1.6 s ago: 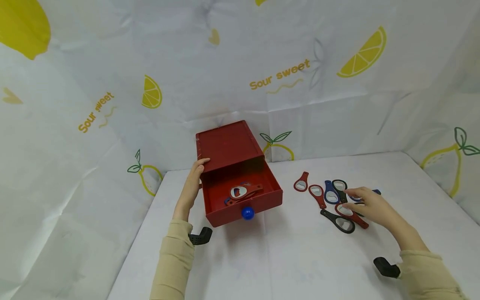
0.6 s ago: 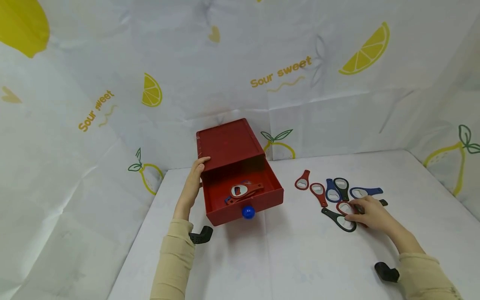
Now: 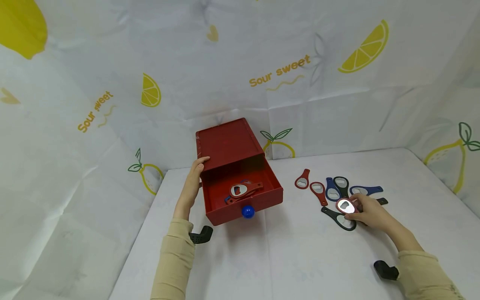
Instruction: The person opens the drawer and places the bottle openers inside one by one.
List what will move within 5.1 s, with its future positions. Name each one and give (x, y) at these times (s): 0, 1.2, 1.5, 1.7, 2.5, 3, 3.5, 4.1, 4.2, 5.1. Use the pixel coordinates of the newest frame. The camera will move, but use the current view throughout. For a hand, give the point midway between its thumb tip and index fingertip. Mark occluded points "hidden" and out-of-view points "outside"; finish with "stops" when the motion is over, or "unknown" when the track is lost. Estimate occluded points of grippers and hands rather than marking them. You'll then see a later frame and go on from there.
red bottle opener: (349, 207) (347, 198) (343, 188) (339, 182) (304, 163) (269, 163) (247, 175) (243, 185) stops
right hand: (354, 210) (353, 201) (349, 191) (343, 184) (309, 164) (275, 165) (253, 176) (248, 185) stops

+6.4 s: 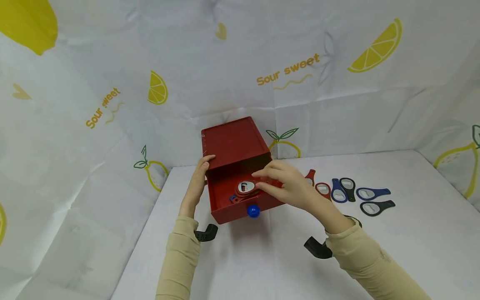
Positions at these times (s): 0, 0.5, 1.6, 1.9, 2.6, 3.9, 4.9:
red top drawer with blue knob: (247, 198) (247, 198) (247, 197) (245, 191) (241, 177) (240, 171) (239, 170)
right hand: (261, 184) (264, 205) (258, 214) (256, 207) (248, 187) (245, 174) (249, 189)

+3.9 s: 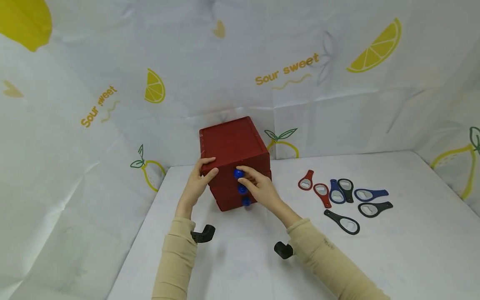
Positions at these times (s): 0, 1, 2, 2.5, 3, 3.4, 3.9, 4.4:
red middle drawer with blue knob: (240, 188) (240, 187) (242, 193) (245, 198) (247, 203) (249, 207) stops
right hand: (243, 175) (248, 190) (250, 200) (253, 213) (258, 222) (261, 229) (262, 231) (273, 226)

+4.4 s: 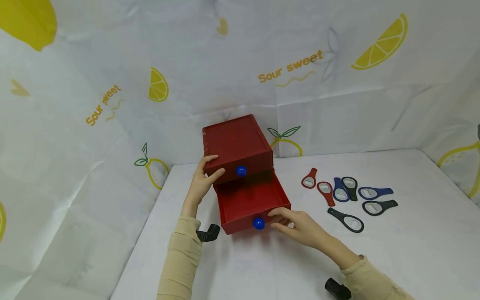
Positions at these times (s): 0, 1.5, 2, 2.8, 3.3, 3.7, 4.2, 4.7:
black bottle opener: (347, 220) (347, 219) (347, 220) (328, 197) (285, 184) (255, 184) (245, 196) (245, 203)
right hand: (276, 224) (359, 225) (360, 226) (341, 203) (298, 189) (267, 188) (254, 198) (254, 203)

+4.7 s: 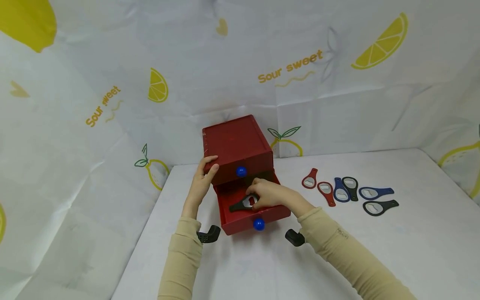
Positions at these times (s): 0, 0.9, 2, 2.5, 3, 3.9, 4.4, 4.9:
red bottle opener: (326, 193) (326, 193) (326, 193) (326, 193) (328, 192) (323, 189) (323, 179) (312, 177)
right hand: (254, 203) (254, 202) (302, 181) (328, 188) (334, 196) (340, 194) (340, 185) (330, 183)

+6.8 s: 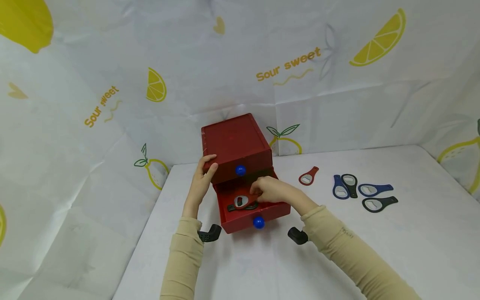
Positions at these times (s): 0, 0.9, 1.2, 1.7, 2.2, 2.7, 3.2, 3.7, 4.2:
right hand: (260, 199) (257, 200) (257, 197) (272, 185) (305, 173) (334, 175) (344, 186) (347, 190) (347, 191)

